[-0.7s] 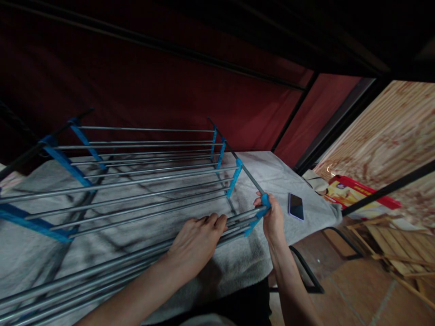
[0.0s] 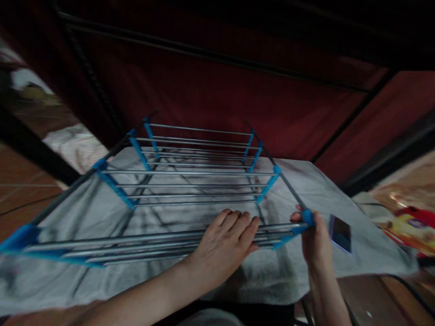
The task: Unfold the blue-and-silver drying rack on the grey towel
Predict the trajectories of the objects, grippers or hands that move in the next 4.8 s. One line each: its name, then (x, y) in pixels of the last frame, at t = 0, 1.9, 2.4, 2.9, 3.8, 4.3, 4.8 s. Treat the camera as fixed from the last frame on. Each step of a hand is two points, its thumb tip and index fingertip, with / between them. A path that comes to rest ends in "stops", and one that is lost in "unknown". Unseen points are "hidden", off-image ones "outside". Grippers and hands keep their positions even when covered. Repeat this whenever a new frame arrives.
blue-and-silver drying rack: (196, 188) (197, 192) (196, 189) (203, 185) (202, 185) (210, 183) (206, 183)
left hand: (254, 245)/(258, 222) (23, 219)/(11, 210) (247, 244)/(259, 232) (262, 234)/(261, 237) (267, 234)/(261, 244) stops

